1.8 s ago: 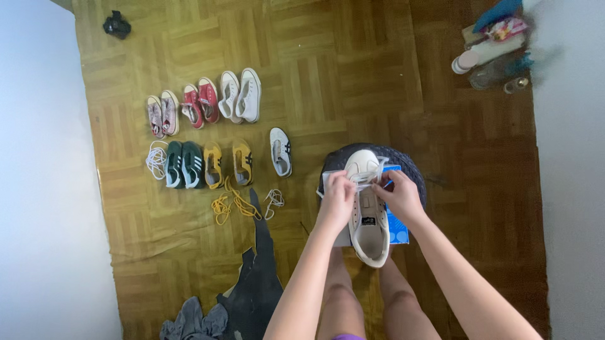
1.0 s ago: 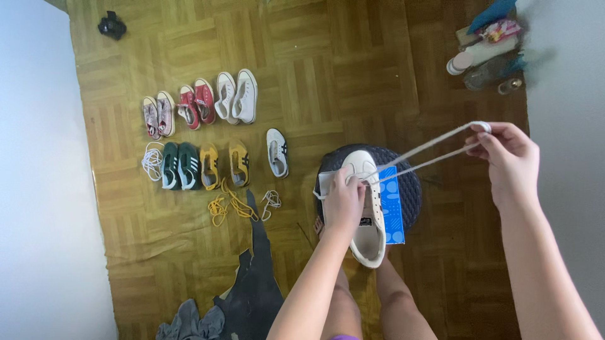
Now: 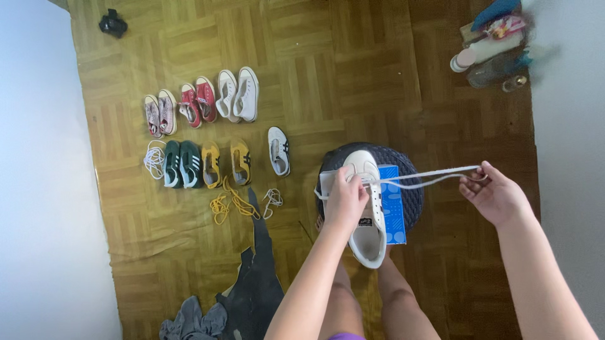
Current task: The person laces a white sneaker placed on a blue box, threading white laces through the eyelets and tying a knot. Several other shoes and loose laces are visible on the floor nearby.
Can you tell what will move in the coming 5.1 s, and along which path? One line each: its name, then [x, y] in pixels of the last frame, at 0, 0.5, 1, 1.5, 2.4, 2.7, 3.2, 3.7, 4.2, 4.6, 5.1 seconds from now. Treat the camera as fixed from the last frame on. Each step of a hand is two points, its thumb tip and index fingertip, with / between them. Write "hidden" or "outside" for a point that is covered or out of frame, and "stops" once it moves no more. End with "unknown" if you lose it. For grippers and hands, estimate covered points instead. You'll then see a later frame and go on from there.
white shoelace: [411, 178] [410, 175] [381, 176] [377, 179] [380, 176] [383, 177] [381, 179] [371, 180] [367, 185] [369, 184] [357, 186]
left hand: [364, 189]/[358, 187] [360, 190]/[354, 183] [359, 189]/[355, 188] [346, 193]/[346, 189] [367, 188]/[359, 184] [362, 190]/[356, 181] [363, 188]/[358, 187] [345, 184]/[344, 183] [344, 204]/[343, 204] [338, 189]/[343, 197] [308, 188]/[314, 194]
right hand: [488, 163]/[482, 173] [482, 163]/[474, 169] [368, 194]/[382, 197] [367, 196]/[380, 198] [368, 195]/[380, 197] [373, 194]/[400, 178] [370, 193]/[385, 194] [371, 191]/[383, 193] [371, 192]/[384, 191] [372, 192]/[380, 197] [373, 190]/[379, 195]

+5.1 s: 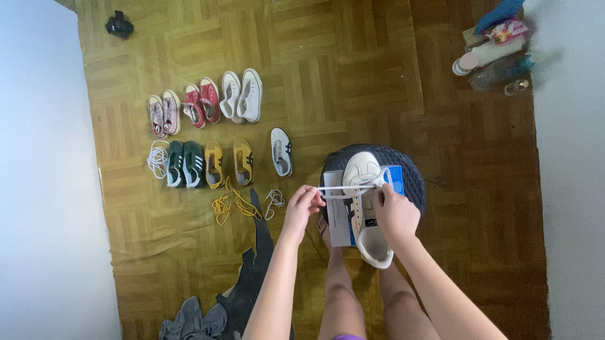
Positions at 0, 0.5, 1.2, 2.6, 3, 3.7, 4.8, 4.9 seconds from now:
white shoelace: [359, 187] [356, 185] [345, 185] [331, 187] [322, 186] [299, 191] [337, 182] [344, 183]
left hand: [311, 189]/[317, 195] [309, 185]/[314, 190] [260, 183]/[263, 190] [224, 191]/[226, 198] [204, 189]/[208, 197] [161, 203]/[168, 210] [292, 164]/[301, 163] [332, 170]/[339, 174]

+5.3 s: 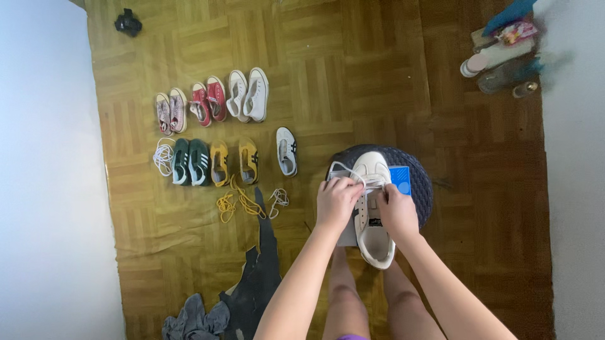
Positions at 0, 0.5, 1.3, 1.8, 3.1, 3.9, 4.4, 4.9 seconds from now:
left hand: [362, 193]/[361, 188] [363, 195]/[361, 192] [352, 197]/[349, 197] [348, 190]/[350, 197] [368, 206]/[362, 192] [367, 194]/[364, 188] [360, 193]/[349, 196] [359, 196]/[353, 201]
right hand: [379, 192]/[384, 193] [378, 191]/[383, 193] [378, 192]/[385, 195] [377, 212]/[384, 188] [376, 218]/[382, 186] [382, 215]/[388, 194] [377, 221]/[381, 187] [377, 220]/[385, 189]

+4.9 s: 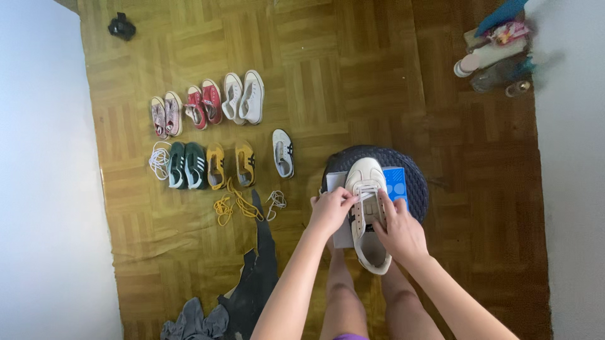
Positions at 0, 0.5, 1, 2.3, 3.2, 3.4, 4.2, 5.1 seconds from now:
white shoelace: [361, 190] [359, 187] [427, 173] [371, 187] [369, 179] stops
left hand: [356, 198]/[350, 202] [351, 194]/[350, 197] [348, 193]/[345, 196] [355, 189]/[357, 188] [364, 185]/[360, 188] [360, 183]/[356, 188] [354, 180]/[351, 190] [360, 179]/[357, 186]
right hand: [374, 221]/[382, 190] [369, 197]/[370, 187] [502, 148]/[498, 153] [363, 190]/[364, 185] [371, 181]/[369, 185] [392, 172]/[388, 172] [396, 173]/[398, 169] [373, 177]/[370, 186]

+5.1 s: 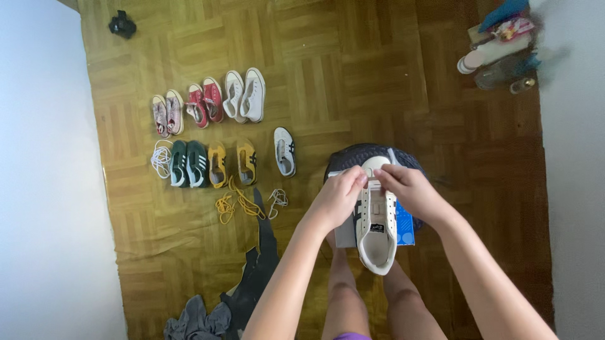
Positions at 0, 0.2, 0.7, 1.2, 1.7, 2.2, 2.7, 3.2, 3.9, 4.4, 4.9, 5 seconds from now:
white shoelace: [374, 178] [375, 177] [371, 176] [371, 179] [367, 184] [371, 184] [369, 186] [350, 163] [347, 181] [368, 185] [375, 189] [375, 189]
left hand: [364, 176]/[360, 183] [358, 173]/[356, 184] [369, 186]/[368, 175] [363, 188]/[361, 185] [359, 189]/[356, 192] [365, 191]/[358, 193] [363, 190]/[359, 195] [333, 106]/[341, 97] [340, 192]/[323, 176] [360, 203]/[356, 198] stops
right hand: [376, 174]/[373, 184] [389, 165]/[391, 184] [374, 172]/[371, 182] [380, 169]/[383, 177] [379, 202]/[382, 196] [372, 203]/[372, 192] [371, 201]/[372, 193] [371, 200]/[373, 194] [371, 202]/[373, 194] [374, 202]/[374, 195] [397, 204]/[396, 204] [393, 203]/[396, 201]

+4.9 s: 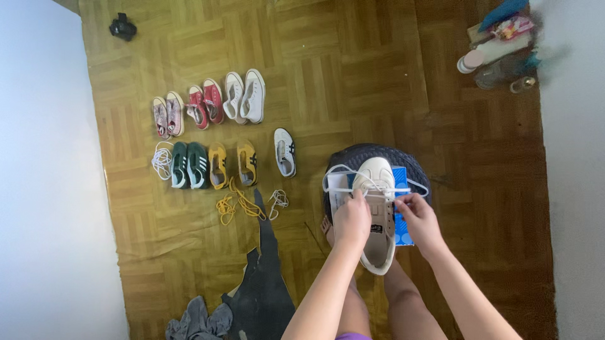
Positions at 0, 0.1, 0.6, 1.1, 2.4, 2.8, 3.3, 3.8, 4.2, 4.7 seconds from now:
white shoelace: [375, 188] [375, 188] [378, 188] [377, 189] [393, 186] [397, 186] [410, 184] [418, 180] [416, 160] [379, 183]
right hand: [398, 203]/[397, 204] [394, 202]/[396, 201] [385, 193]/[391, 208] [383, 191]/[381, 202] [438, 177]/[431, 187] [456, 173]/[447, 182] [484, 171]/[474, 182] [528, 164]/[515, 182] [480, 180]/[482, 181] [373, 197]/[372, 191]

